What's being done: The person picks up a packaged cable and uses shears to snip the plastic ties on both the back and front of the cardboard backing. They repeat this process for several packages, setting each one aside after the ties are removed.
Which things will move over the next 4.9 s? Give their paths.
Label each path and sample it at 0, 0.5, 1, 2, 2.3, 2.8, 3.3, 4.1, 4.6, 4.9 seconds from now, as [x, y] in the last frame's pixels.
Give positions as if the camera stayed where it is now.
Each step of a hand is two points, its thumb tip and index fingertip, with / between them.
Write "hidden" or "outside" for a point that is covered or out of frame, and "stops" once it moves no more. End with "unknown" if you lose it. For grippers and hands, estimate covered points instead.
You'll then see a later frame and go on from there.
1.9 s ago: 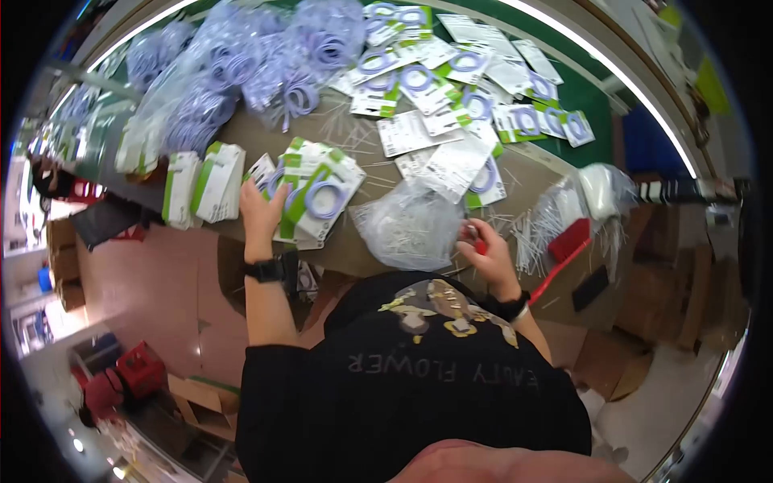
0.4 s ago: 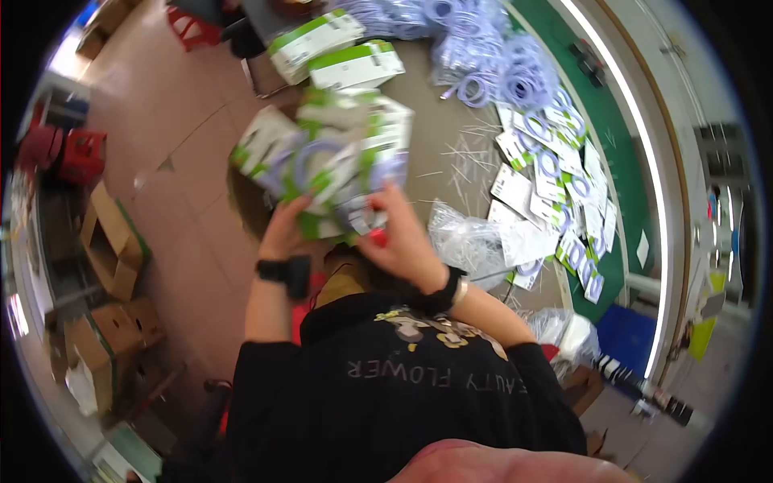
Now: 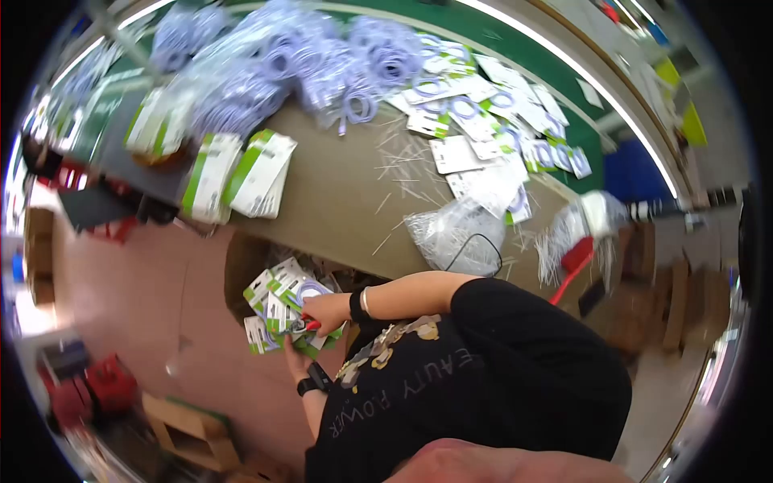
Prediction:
red-handled shears: [307, 325] [481, 246] [587, 306] [567, 250] [562, 252] [553, 257] [556, 250] [554, 261] [552, 231] [572, 224]
packaged purple cable: [498, 187] [498, 187] [491, 185] [545, 230] [548, 234] [553, 241] [576, 250] [561, 237] [580, 232] [591, 229]
left hand: [285, 335]/[295, 325] [325, 232]/[327, 240] [472, 184]/[461, 174] [507, 235]/[502, 223] [507, 237]/[504, 227] [510, 244]/[508, 232] [535, 256]/[531, 244] [510, 234]/[510, 225] [535, 251]/[533, 225] [519, 217]/[507, 186]
right hand: [321, 336]/[307, 318] [471, 267]/[460, 243] [583, 317]/[579, 292] [572, 267]/[583, 240] [567, 268]/[580, 238] [559, 281]/[562, 252] [561, 264]/[574, 237] [561, 275]/[571, 247] [545, 250]/[546, 227] [559, 243]/[547, 219]

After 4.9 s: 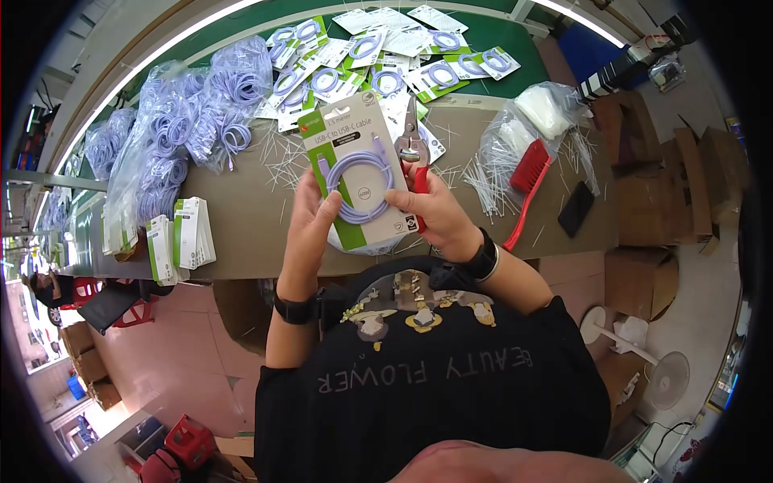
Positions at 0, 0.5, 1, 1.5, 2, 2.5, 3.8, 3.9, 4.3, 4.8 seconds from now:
red-handled shears: [414, 157] [393, 206] [388, 205] [375, 155] [364, 157] [358, 186] [419, 197] [395, 191] [402, 188] [413, 194]
packaged purple cable: [359, 173] [300, 167] [310, 161] [306, 144] [299, 151] [244, 202] [252, 227] stops
packaged purple cable: [339, 122] [339, 122] [339, 122] [339, 122] [339, 122] [339, 122] [271, 154] [279, 169] [318, 194] [334, 198]
left hand: [327, 190]/[305, 164] [300, 191]/[299, 172] [312, 196]/[307, 179] [318, 187]/[309, 164] [314, 195]/[304, 172] [239, 216]/[240, 206] [264, 174]/[272, 157] [268, 186]/[277, 170] [300, 213]/[311, 193] [314, 216]/[326, 198]
right hand: [389, 193]/[381, 167] [416, 219]/[411, 189] [419, 214]/[410, 185] [358, 190]/[364, 169] [347, 187]/[350, 180] [357, 198]/[360, 183] [406, 213]/[416, 179] [405, 214]/[410, 171] [430, 204]/[419, 160] [438, 216]/[427, 178]

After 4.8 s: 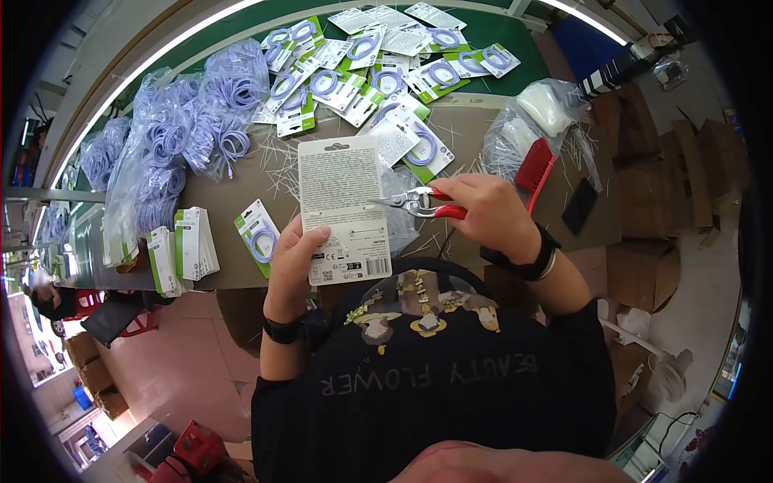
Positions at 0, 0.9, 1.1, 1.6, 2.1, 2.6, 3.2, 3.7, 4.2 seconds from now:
red-handled shears: [423, 203] [405, 196] [410, 217] [405, 213] [421, 162] [400, 208] [403, 197] [370, 184] [397, 205]
packaged purple cable: [344, 211] [354, 209] [340, 206] [349, 201] [362, 179] [307, 177] [312, 179] [315, 166] [257, 232]
left hand: [324, 230]/[334, 210] [343, 225]/[354, 207] [325, 217]/[336, 201] [338, 213]/[346, 195] [329, 195]/[312, 169] [310, 197]/[309, 177] [310, 195]/[311, 177] [329, 198]/[322, 172] [262, 228]/[246, 218]
right hand: [448, 224]/[437, 186] [433, 220]/[421, 179] [441, 227]/[426, 189] [428, 224]/[417, 191] [398, 197]/[385, 176] [420, 225]/[415, 188] [411, 221]/[409, 192] [365, 197]/[372, 176] [401, 220]/[402, 198]

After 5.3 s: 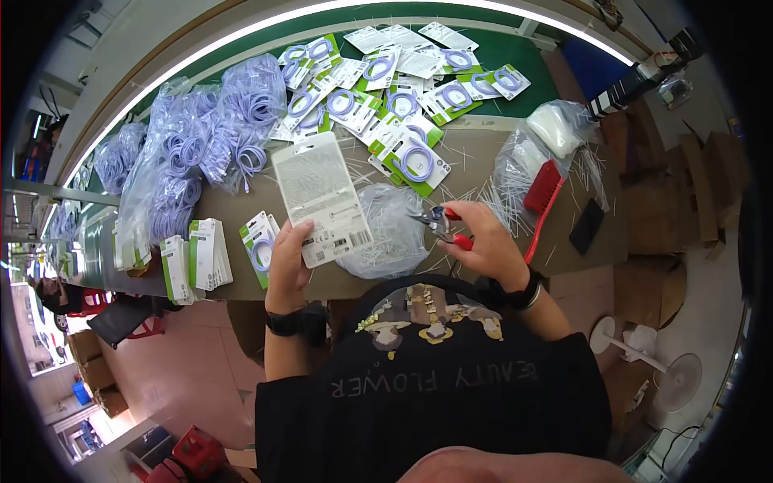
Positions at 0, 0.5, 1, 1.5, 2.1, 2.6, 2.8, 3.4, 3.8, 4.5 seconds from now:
red-handled shears: [441, 225] [429, 229] [431, 217] [407, 230] [418, 230] [412, 227] [423, 193] [406, 229] [396, 241] [396, 187]
packaged purple cable: [321, 199] [356, 238] [371, 240] [382, 239] [362, 230] [362, 218] [392, 193] [324, 204] [305, 196] [320, 188]
left hand: [309, 222]/[316, 207] [336, 257]/[345, 238] [350, 256]/[360, 238] [365, 256]/[377, 237] [345, 244]/[357, 225] [356, 235]/[360, 214] [392, 250]/[390, 215] [319, 220]/[326, 202] [325, 231]/[317, 213] [349, 229]/[340, 202]
right hand: [448, 241]/[447, 206] [452, 238]/[442, 204] [453, 237]/[442, 201] [434, 237]/[416, 203] [444, 238]/[428, 205] [428, 245]/[415, 216] [402, 219]/[401, 193] [423, 244]/[417, 208] [418, 255]/[411, 222] [374, 219]/[372, 207]

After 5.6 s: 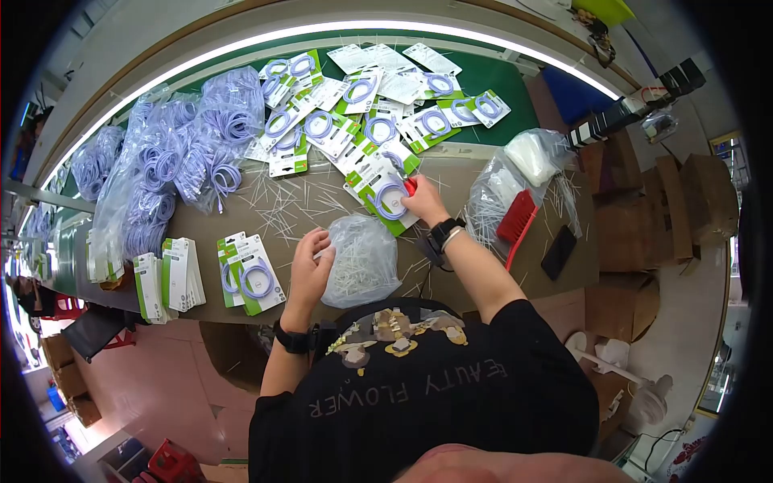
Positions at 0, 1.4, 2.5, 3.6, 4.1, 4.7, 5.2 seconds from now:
red-handled shears: [408, 185] hidden [373, 277] [378, 281] [383, 278] [396, 272] [383, 288]
packaged purple cable: [389, 197] [334, 285] [350, 284] [351, 275] [317, 277] [310, 272] [309, 285]
left hand: [331, 249]/[323, 230] [303, 274]/[365, 270] [328, 274]/[376, 273] [360, 279]/[359, 248] [310, 265]/[349, 255] [303, 269]/[325, 244] [295, 272]/[292, 246]

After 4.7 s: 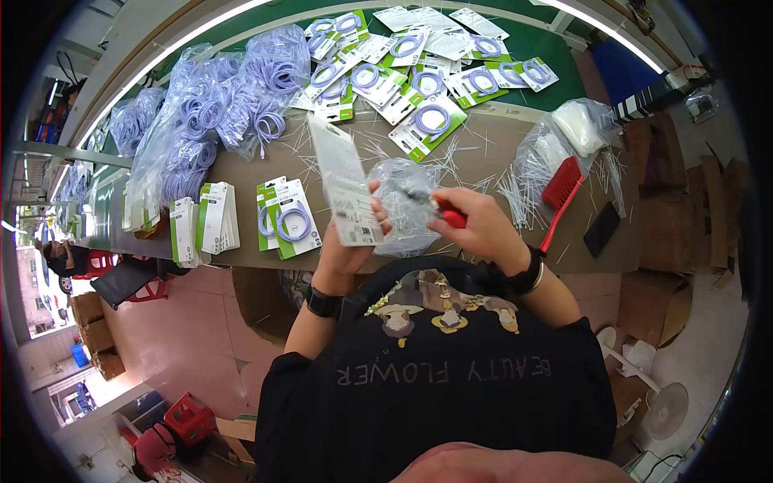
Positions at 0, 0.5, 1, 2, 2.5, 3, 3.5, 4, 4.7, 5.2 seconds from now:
red-handled shears: [437, 208] [422, 223] [417, 221] [398, 177] [395, 190] [475, 210] [496, 231] [481, 219] [428, 218] [439, 204]
packaged purple cable: [345, 181] [342, 181] [350, 170] [345, 152] [279, 199] [284, 214] stops
packaged purple cable: [371, 80] [371, 80] [371, 80] [371, 80] [371, 80] [367, 76] [348, 120] [314, 116] [354, 219] [372, 220]
left hand: [340, 199]/[366, 178] [332, 199]/[331, 175] [349, 206]/[337, 181] [352, 189]/[342, 167] [271, 216]/[269, 204] [378, 101]/[365, 109] [344, 138]/[342, 140] [315, 127]/[309, 127] [333, 206]/[384, 205] [339, 205]/[395, 207]
right hand: [439, 230]/[434, 199] [439, 236]/[436, 207] [447, 234]/[436, 204] [389, 190]/[396, 168] [399, 206]/[402, 184] [459, 221]/[471, 196] [481, 238]/[495, 215] [465, 237]/[477, 204] [450, 234]/[447, 196] [455, 232]/[452, 193]

